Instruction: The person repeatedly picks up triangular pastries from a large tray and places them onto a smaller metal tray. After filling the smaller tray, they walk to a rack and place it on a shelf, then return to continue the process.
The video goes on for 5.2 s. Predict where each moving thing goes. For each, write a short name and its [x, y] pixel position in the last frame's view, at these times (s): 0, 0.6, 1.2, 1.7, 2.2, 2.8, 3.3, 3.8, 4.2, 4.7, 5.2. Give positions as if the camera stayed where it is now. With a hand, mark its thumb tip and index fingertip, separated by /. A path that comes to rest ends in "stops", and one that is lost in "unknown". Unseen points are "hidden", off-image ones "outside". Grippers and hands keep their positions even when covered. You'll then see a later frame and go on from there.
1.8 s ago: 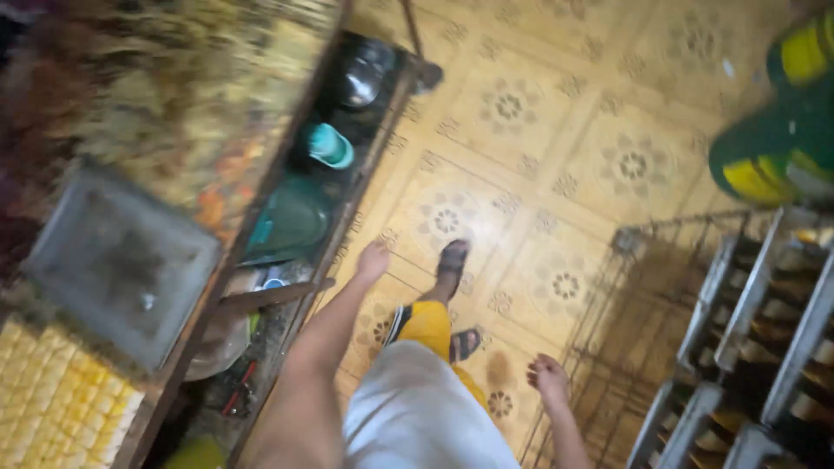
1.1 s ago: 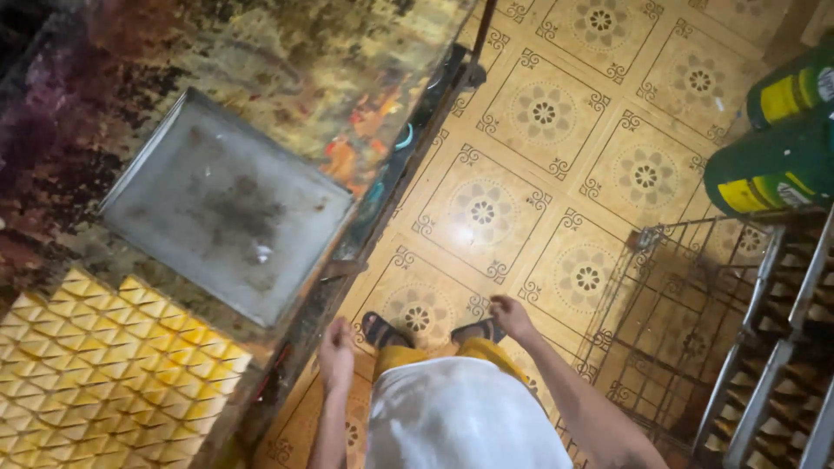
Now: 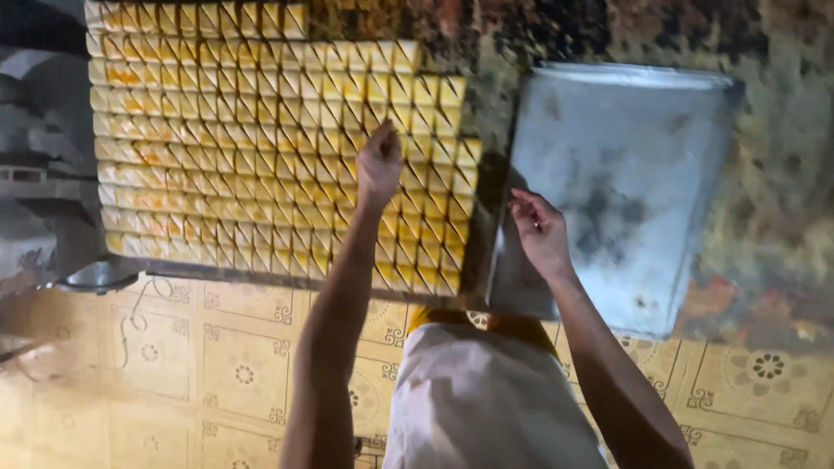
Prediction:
triangular pastry: hidden hidden [509, 114] [546, 101] stops
triangular pastry: hidden hidden hidden hidden [582, 130] [602, 104] stops
triangular pastry: hidden hidden hidden hidden hidden hidden [608, 146] [689, 113] stops
left hand: [402, 140]/[397, 126] [357, 54]/[357, 47] [490, 131]/[482, 110] [543, 132]/[543, 113] [566, 138]/[563, 112] [592, 131]/[583, 113] [625, 148]/[612, 114] [587, 135]/[585, 111] [395, 87]/[398, 81] [446, 104]/[424, 76] [488, 164]/[480, 147]
right hand: [513, 207]/[512, 191] [384, 40]/[374, 32] [509, 111]/[516, 96] [559, 132]/[560, 115] [583, 125]/[588, 109] [637, 102]/[640, 91] [678, 90]/[680, 82] [691, 110]/[700, 102] [495, 113]/[489, 99] [449, 98]/[458, 82] [536, 140]/[549, 129]

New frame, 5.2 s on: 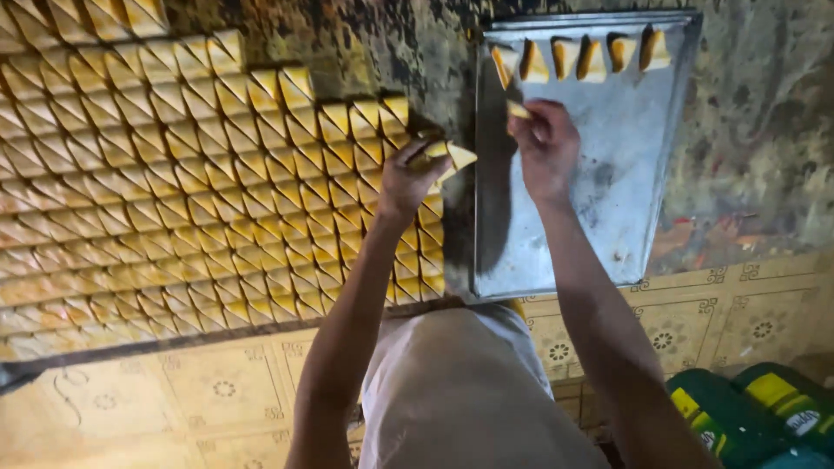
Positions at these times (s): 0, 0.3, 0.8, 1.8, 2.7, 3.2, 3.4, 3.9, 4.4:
triangular pastry: hidden hidden hidden [575, 146] [600, 86] stops
left hand: [461, 161]/[446, 139] [507, 159]/[500, 135] [534, 164]/[527, 135] [589, 163]/[575, 135] [454, 153]/[458, 139] [495, 275]/[502, 266] [548, 355]/[552, 349] [534, 435]/[546, 411] [454, 241]/[450, 225]
right hand: [508, 120]/[520, 105] [516, 152]/[521, 129] [545, 149]/[551, 130] [597, 145]/[604, 133] [671, 134]/[676, 121] [513, 324]/[517, 307] [552, 364]/[555, 354] [536, 400]/[541, 400] [531, 220]/[546, 211]

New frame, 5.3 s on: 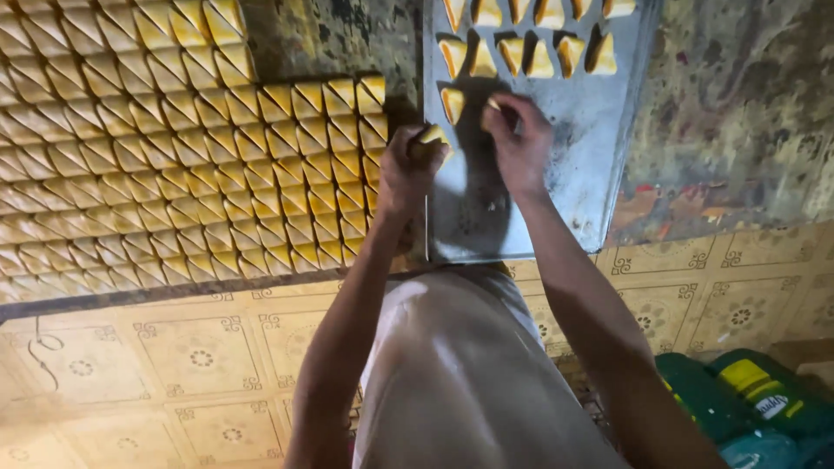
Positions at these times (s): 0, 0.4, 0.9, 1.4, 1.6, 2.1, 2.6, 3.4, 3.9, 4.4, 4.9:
triangular pastry: [493, 109] [476, 111] stops
triangular pastry: hidden [516, 126] [507, 100] stops
triangular pastry: hidden hidden [529, 146] [534, 113] stops
triangular pastry: hidden hidden hidden [561, 131] [568, 91] [558, 107] stops
triangular pastry: hidden hidden hidden [525, 165] [521, 149] [594, 101] [590, 108] stops
left hand: [442, 146]/[429, 129] [482, 164]/[468, 138] [509, 150]/[500, 122] [536, 162]/[528, 129] [545, 160]/[532, 130] [517, 171]/[512, 151] [285, 94]/[285, 81] [386, 200]/[384, 177] [441, 203]/[437, 176] [473, 210]/[469, 179] [494, 199]/[496, 177]
right hand: [489, 111]/[492, 99] [509, 133]/[515, 121] [538, 135]/[541, 125] [562, 130]/[568, 120] [581, 101]/[589, 81] [601, 112]/[612, 89] [349, 103]/[339, 90] [401, 186]/[405, 164] [448, 191]/[454, 169] [478, 197]/[480, 181] [510, 194]/[511, 178]

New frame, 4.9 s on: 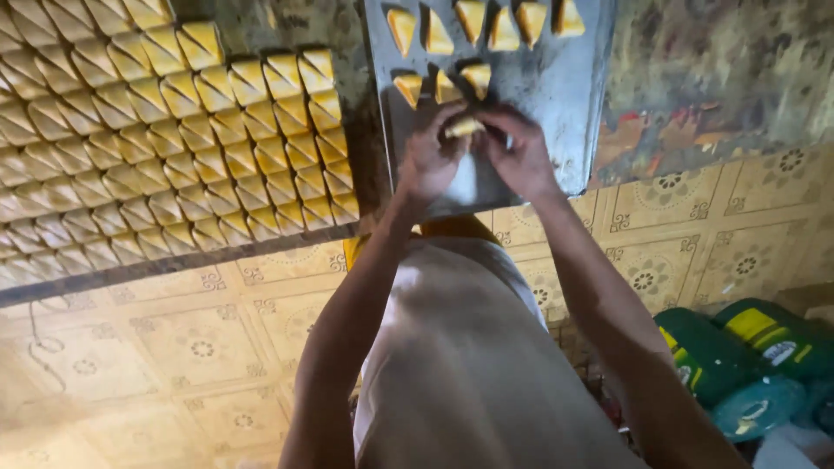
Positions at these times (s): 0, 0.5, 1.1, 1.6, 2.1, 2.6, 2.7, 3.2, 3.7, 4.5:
triangular pastry: hidden [503, 123] [536, 74] stops
left hand: [464, 133]/[464, 107] [508, 132]/[499, 100] [565, 120]/[546, 74] [244, 87]/[246, 68] [230, 88]/[234, 74] [317, 155]/[305, 120] [338, 187]/[338, 144] [391, 184]/[390, 162] [430, 183]/[426, 154] [480, 177]/[469, 153]
right hand: [480, 124]/[478, 102] [516, 116]/[518, 101] [578, 90]/[580, 74] [539, 113]/[537, 96] [248, 58]/[234, 56] [329, 141]/[331, 115] [352, 173]/[354, 153] [411, 153]/[418, 126] [449, 153]/[456, 125] [510, 125]/[510, 112]

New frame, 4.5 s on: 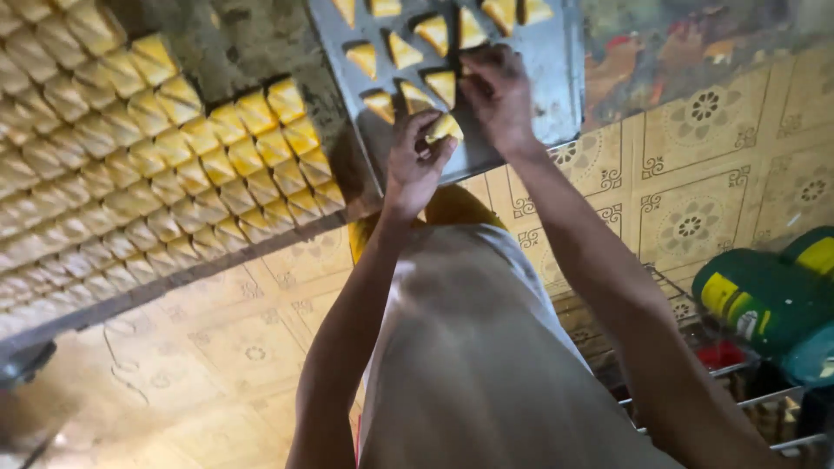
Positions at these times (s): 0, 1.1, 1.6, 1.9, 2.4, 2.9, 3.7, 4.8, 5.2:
triangular pastry: hidden hidden hidden hidden hidden hidden [446, 137] [469, 130] [469, 130]
triangular pastry: hidden hidden hidden hidden hidden hidden hidden [482, 166] [553, 111]
left hand: [452, 138]/[436, 115] [415, 134]/[411, 111] [208, 132]/[206, 117] [237, 142]/[199, 102] [333, 212]/[318, 176] [386, 207]/[381, 182] [428, 199]/[415, 177] [485, 178]/[470, 147] [504, 175]/[477, 132]
right hand: [468, 74]/[464, 60] [535, 72]/[547, 43] [246, 119]/[227, 113] [245, 105]/[227, 97] [328, 196]/[327, 179] [388, 196]/[382, 176] [451, 139]/[451, 128] [514, 120]/[521, 99] [552, 119]/[558, 103]

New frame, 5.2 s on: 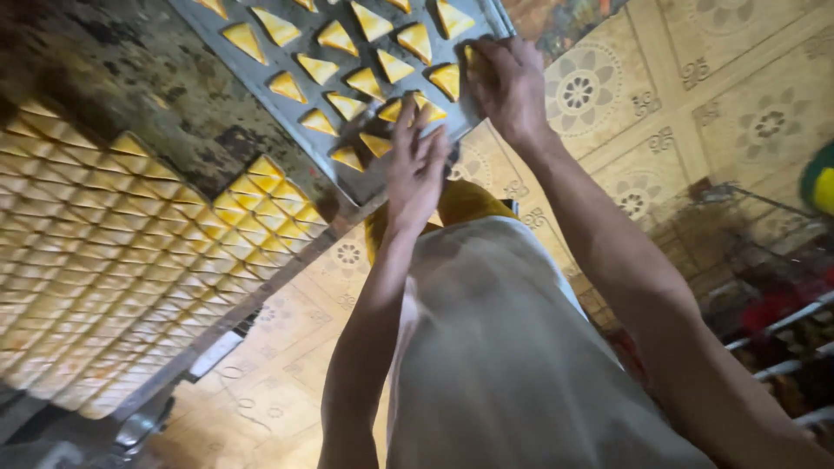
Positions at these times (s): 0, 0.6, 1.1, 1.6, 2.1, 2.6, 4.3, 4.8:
metal baking tray: [349, 68] [181, 96] outside outside [522, 455] [678, 324] hidden hidden
triangular pastry: hidden outside outside outside [579, 438] hidden hidden hidden
triangular pastry: hidden outside outside outside [575, 445] hidden hidden hidden
triangular pastry: hidden outside outside outside [574, 452] hidden hidden hidden
triangular pastry: hidden hidden outside outside [569, 459] hidden hidden hidden
triangular pastry: hidden hidden outside outside [571, 466] hidden hidden hidden
triangular pastry: hidden [16, 65] outside outside [566, 436] hidden hidden hidden
triangular pastry: hidden [47, 50] outside outside [561, 443] hidden hidden hidden
triangular pastry: hidden [66, 17] outside outside [561, 450] hidden hidden hidden
triangular pastry: hidden [101, 8] outside outside [556, 457] hidden hidden hidden
triangular pastry: hidden outside outside outside [557, 465] hidden hidden hidden
triangular pastry: [244, 40] [71, 105] outside [83, 451] [548, 427] hidden hidden hidden
triangular pastry: [276, 27] [106, 94] outside [103, 459] [543, 438] hidden hidden hidden
triangular pastry: hidden [120, 60] outside outside [546, 450] hidden hidden hidden
triangular pastry: hidden [160, 55] outside outside [539, 459] hidden hidden hidden
triangular pastry: hidden [172, 28] outside outside [541, 466] hidden hidden hidden
triangular pastry: hidden [205, 7] outside outside outside hidden hidden hidden
triangular pastry: [287, 86] [121, 149] outside outside [531, 432] hidden hidden hidden
triangular pastry: [317, 68] [151, 133] outside outside [528, 445] hidden hidden hidden
triangular pastry: [338, 38] [179, 103] outside [125, 460] [523, 440] hidden hidden hidden
triangular pastry: [371, 22] [225, 86] outside [162, 437] [512, 431] hidden hidden hidden
triangular pastry: hidden [230, 64] outside outside [521, 460] hidden hidden hidden
triangular pastry: hidden [253, 52] outside outside outside hidden hidden hidden
triangular pastry: [318, 122] [158, 182] outside outside [514, 436] hidden hidden hidden
triangular pastry: [345, 106] [194, 165] outside outside [506, 436] hidden hidden hidden
triangular pastry: [366, 83] [212, 145] outside outside [508, 446] hidden hidden hidden
triangular pastry: [394, 66] [240, 131] outside outside [504, 451] hidden hidden hidden
triangular pastry: [416, 42] [268, 104] outside [162, 461] [498, 446] hidden hidden hidden
triangular pastry: [453, 20] [302, 90] outside outside [496, 461] hidden hidden hidden
triangular pastry: [347, 158] [191, 215] outside outside [495, 441] [684, 299] hidden hidden
triangular pastry: [375, 145] [223, 203] outside outside [491, 448] [671, 304] hidden hidden
triangular pastry: [391, 112] [241, 176] outside outside [495, 463] [667, 315] hidden hidden
triangular pastry: [429, 109] [271, 173] outside outside outside [660, 322] hidden hidden
triangular pastry: [446, 81] [290, 148] outside outside outside [654, 330] hidden hidden
triangular pastry: [472, 59] [318, 138] outside outside outside [650, 338] hidden hidden
left hand: [439, 142]/[407, 109] [188, 239]/[176, 225] outside outside [515, 461]/[503, 447] [711, 307]/[704, 304] [635, 144]/[632, 139] [642, 120]/[637, 117]
right hand: [474, 68]/[473, 49] [350, 150]/[352, 136] outside outside outside [615, 335]/[612, 332] [617, 260]/[611, 256] [706, 212]/[702, 210]

